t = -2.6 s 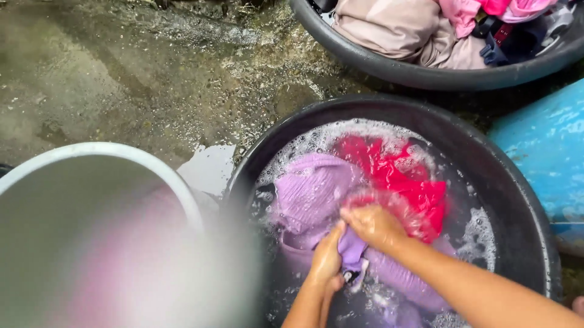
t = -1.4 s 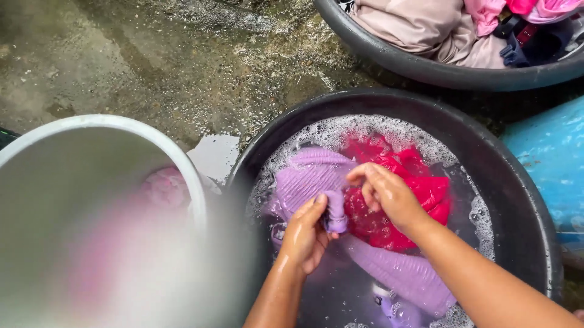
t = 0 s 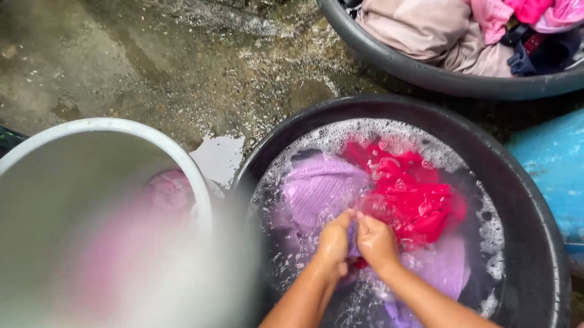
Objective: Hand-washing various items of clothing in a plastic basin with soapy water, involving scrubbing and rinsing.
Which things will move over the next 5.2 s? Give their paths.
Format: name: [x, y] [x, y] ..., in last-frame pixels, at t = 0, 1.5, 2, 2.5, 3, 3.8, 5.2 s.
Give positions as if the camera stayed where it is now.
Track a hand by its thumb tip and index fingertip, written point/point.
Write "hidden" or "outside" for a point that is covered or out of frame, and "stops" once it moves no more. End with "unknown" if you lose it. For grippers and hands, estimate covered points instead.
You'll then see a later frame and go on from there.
small lavender sock: [353, 237] [329, 236] [319, 233] [344, 246] [331, 249] [333, 258] [362, 226]
left hand: [344, 207]/[346, 225] [333, 224]/[339, 236] [315, 221]/[332, 229] [334, 234]/[343, 239] [324, 230]/[326, 239] [329, 221]/[343, 233] [342, 213]/[351, 223]
right hand: [356, 232]/[358, 243] [321, 242]/[334, 257] [326, 244]/[330, 243] [340, 228]/[343, 236] [330, 231]/[325, 232] [326, 234]/[330, 246] [383, 202]/[392, 213]

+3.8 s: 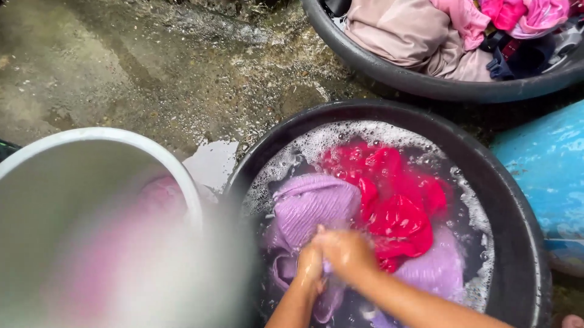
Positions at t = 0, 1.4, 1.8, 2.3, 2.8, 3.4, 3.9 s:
small lavender sock: [327, 264] [354, 232] [346, 232] [408, 224] [387, 190] hidden hidden
small lavender sock: [381, 319] [381, 319] [381, 319] [367, 303] [359, 294] [315, 236] [334, 242]
left hand: [322, 227]/[336, 239] [334, 219]/[343, 229] [343, 248]/[339, 238] [377, 311]/[373, 309] [351, 275]/[347, 273] [305, 223]/[308, 221] [317, 246]/[328, 229]
right hand: [319, 241]/[323, 252] [374, 207]/[382, 218] [360, 242]/[358, 235] [403, 206]/[396, 200] [378, 192]/[375, 198] [335, 240]/[335, 223] [308, 266]/[321, 261]

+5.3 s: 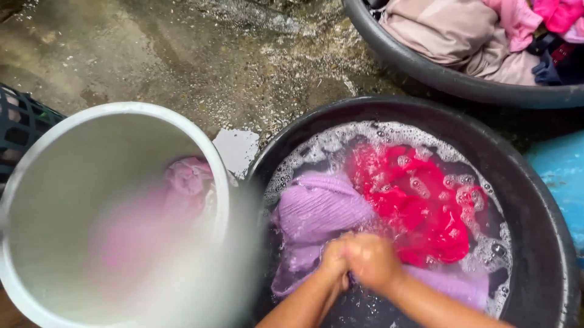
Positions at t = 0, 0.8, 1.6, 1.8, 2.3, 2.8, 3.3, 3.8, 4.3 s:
small lavender sock: [347, 255] [366, 256] [363, 266] [345, 256] [338, 245] [330, 254] [336, 247] [334, 252] [324, 261]
left hand: [356, 235]/[360, 246] [342, 226]/[359, 243] [348, 233]/[351, 258] [345, 230]/[347, 244] [341, 241]/[348, 249] [338, 233]/[342, 241] [340, 244]/[345, 252] [346, 246]/[346, 232] [336, 229]/[348, 235]
right hand: [342, 248]/[351, 253] [362, 213]/[358, 226] [355, 240]/[356, 249] [327, 271]/[331, 279] [331, 263]/[335, 273] [329, 252]/[323, 251] [340, 248]/[336, 246] [330, 256]/[340, 264] [333, 257]/[325, 253]

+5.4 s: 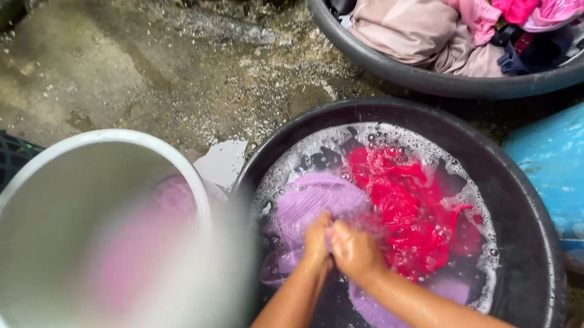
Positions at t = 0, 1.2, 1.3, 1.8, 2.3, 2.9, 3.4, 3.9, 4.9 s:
small lavender sock: [330, 239] [358, 210] [328, 206] [329, 204] [361, 199] [385, 165] outside stops
red printed shirt: [406, 210] [406, 210] [406, 210] [406, 210] [406, 210] [406, 210] [406, 210] [377, 225] [367, 246]
left hand: [333, 223]/[341, 227] [342, 185]/[351, 207] [335, 182]/[342, 196] [328, 199]/[319, 192] [339, 184]/[352, 175] [357, 212]/[359, 203] [355, 209]/[365, 220] [348, 191]/[349, 199] [299, 202]/[303, 198]
right hand: [343, 231]/[338, 231] [337, 170]/[343, 177] [328, 184]/[336, 190] [353, 204]/[354, 201] [399, 165]/[356, 174] [376, 144]/[382, 164] [441, 155]/[436, 149] [341, 229]/[350, 229] [399, 220]/[394, 213]

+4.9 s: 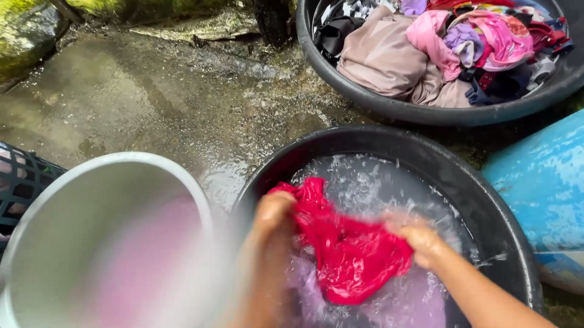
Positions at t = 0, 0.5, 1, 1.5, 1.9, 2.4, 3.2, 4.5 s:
red printed shirt: [347, 246] [334, 215] [338, 193] [335, 203] [377, 167] [333, 150] [355, 200] [325, 180]
left hand: [292, 215]/[296, 211] [313, 202]/[325, 206] [296, 190]/[289, 182] [300, 223]/[309, 208] [286, 223]/[295, 218] [237, 144]/[240, 135] [305, 221]/[294, 231] [309, 185]/[300, 167]
right hand: [385, 232]/[381, 226] [324, 231]/[331, 234] [389, 173]/[399, 160] [390, 219]/[392, 215] [430, 142]/[442, 121] [476, 113]/[474, 94] [363, 228]/[352, 213] [364, 155]/[336, 164]

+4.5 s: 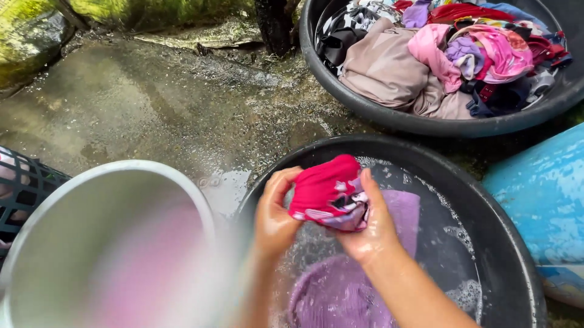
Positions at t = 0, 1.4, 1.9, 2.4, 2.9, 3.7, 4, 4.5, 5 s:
red printed shirt: [330, 193] [350, 181] [468, 61] stops
lilac ribbed garment: [351, 282] [351, 282] [354, 284] [355, 269] [345, 269] [347, 254] [346, 243] [352, 241] [357, 246]
left hand: [314, 198]/[305, 180] [350, 209]/[329, 167] [317, 275]/[329, 258] [287, 233]/[274, 214] [305, 222]/[316, 238] [327, 234]/[329, 242] [309, 218]/[320, 216] [280, 241]/[281, 218] [302, 293]/[299, 259]
right hand: [369, 168]/[341, 177] [362, 141]/[360, 152] [362, 229]/[355, 213] [387, 219]/[400, 209] [323, 241]/[330, 251] [344, 284]/[341, 279] [338, 270]/[340, 273] [376, 263]/[362, 200] [396, 233]/[391, 228]

